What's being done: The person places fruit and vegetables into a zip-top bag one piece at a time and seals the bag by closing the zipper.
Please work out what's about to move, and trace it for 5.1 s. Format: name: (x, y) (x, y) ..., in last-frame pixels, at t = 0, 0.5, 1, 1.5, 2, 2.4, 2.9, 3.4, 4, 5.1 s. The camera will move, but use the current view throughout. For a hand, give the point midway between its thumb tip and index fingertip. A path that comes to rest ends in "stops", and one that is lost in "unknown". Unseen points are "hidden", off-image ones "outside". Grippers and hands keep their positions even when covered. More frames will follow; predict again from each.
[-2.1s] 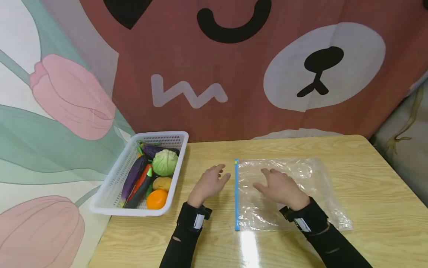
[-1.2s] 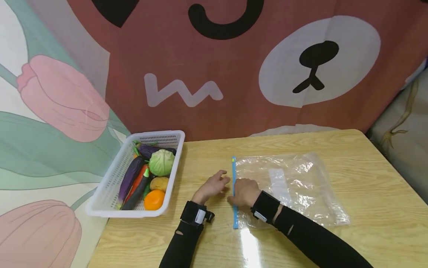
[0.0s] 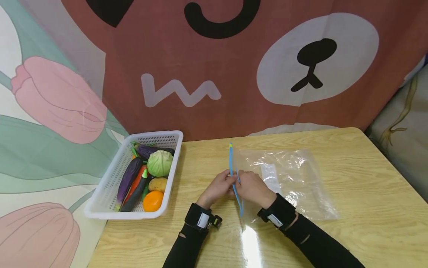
clear zip-top bag with blue zipper: (281, 184) (278, 181) (275, 178) (268, 175) (264, 175) (257, 165) (249, 163) (256, 166) (260, 172) (264, 175)
left hand: (240, 178) (238, 169) (235, 165) (229, 160) (224, 157) (212, 152) (200, 138) (219, 144) (203, 145) (170, 156)
right hand: (241, 182) (242, 179) (251, 174) (259, 166) (261, 167) (272, 152) (272, 145) (260, 148) (256, 154) (257, 157)

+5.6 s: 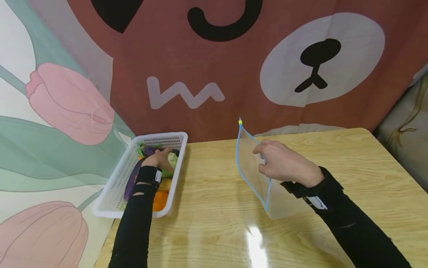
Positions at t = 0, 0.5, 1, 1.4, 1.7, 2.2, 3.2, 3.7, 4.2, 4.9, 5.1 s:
clear zip-top bag with blue zipper: (270, 176) (270, 177) (271, 177) (270, 177) (268, 177) (267, 175) (253, 170) (258, 162) (261, 161) stops
green cabbage: (167, 163) (164, 156) (179, 139) (199, 138) (225, 138) (240, 150) (246, 170) (276, 172) stops
left hand: (174, 161) (168, 152) (181, 136) (200, 134) (224, 133) (237, 143) (251, 158) (250, 154) (195, 136) (168, 145) (163, 144)
right hand: (259, 160) (259, 161) (260, 161) (259, 161) (257, 162) (261, 158) (250, 149) (265, 140) (265, 142) stops

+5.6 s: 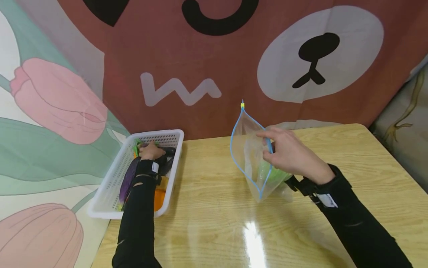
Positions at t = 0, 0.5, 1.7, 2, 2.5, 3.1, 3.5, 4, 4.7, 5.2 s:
plump purple eggplant: (153, 153) (153, 151) (156, 143) (163, 134) (172, 129) (196, 118) (224, 122) (246, 132) (257, 171) (257, 171)
left hand: (160, 147) (158, 149) (156, 138) (161, 130) (166, 125) (190, 117) (221, 120) (245, 132) (251, 146) (228, 135)

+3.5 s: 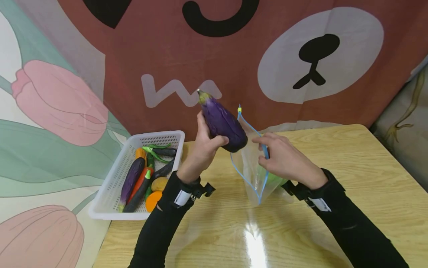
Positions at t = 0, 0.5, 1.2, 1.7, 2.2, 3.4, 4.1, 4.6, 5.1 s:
plump purple eggplant: (223, 124) (245, 134) (257, 173) stops
slim dark eggplant with green cap: (164, 170) (164, 170) (164, 170) (164, 170) (164, 170) (165, 168) (171, 157) (168, 135) (195, 124)
left hand: (221, 122) (245, 133) (251, 147) (228, 137) (177, 134) (176, 163) (175, 156) (173, 133) (205, 124)
right hand: (258, 149) (260, 143) (262, 138) stops

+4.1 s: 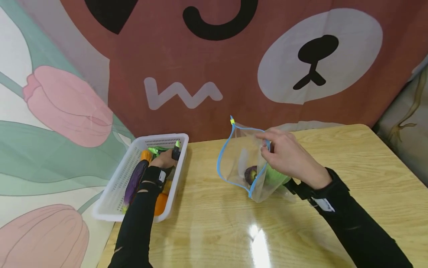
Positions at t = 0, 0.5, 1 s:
slim dark eggplant with green cap: (173, 158) (170, 137) (193, 126)
left hand: (178, 156) (175, 134) (204, 125)

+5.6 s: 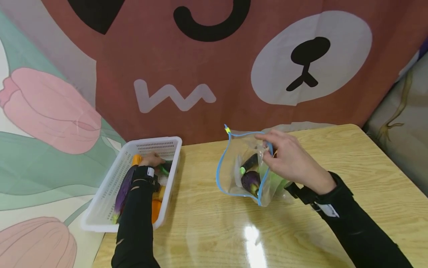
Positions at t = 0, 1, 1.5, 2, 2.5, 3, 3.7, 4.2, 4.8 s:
long green chili pepper: (159, 166) (157, 151) (171, 137) (207, 133) (246, 152) (255, 155) (257, 168) stops
left hand: (163, 162) (153, 144) (167, 129) (203, 127) (244, 153) (256, 163) (222, 134) (170, 121) (162, 150)

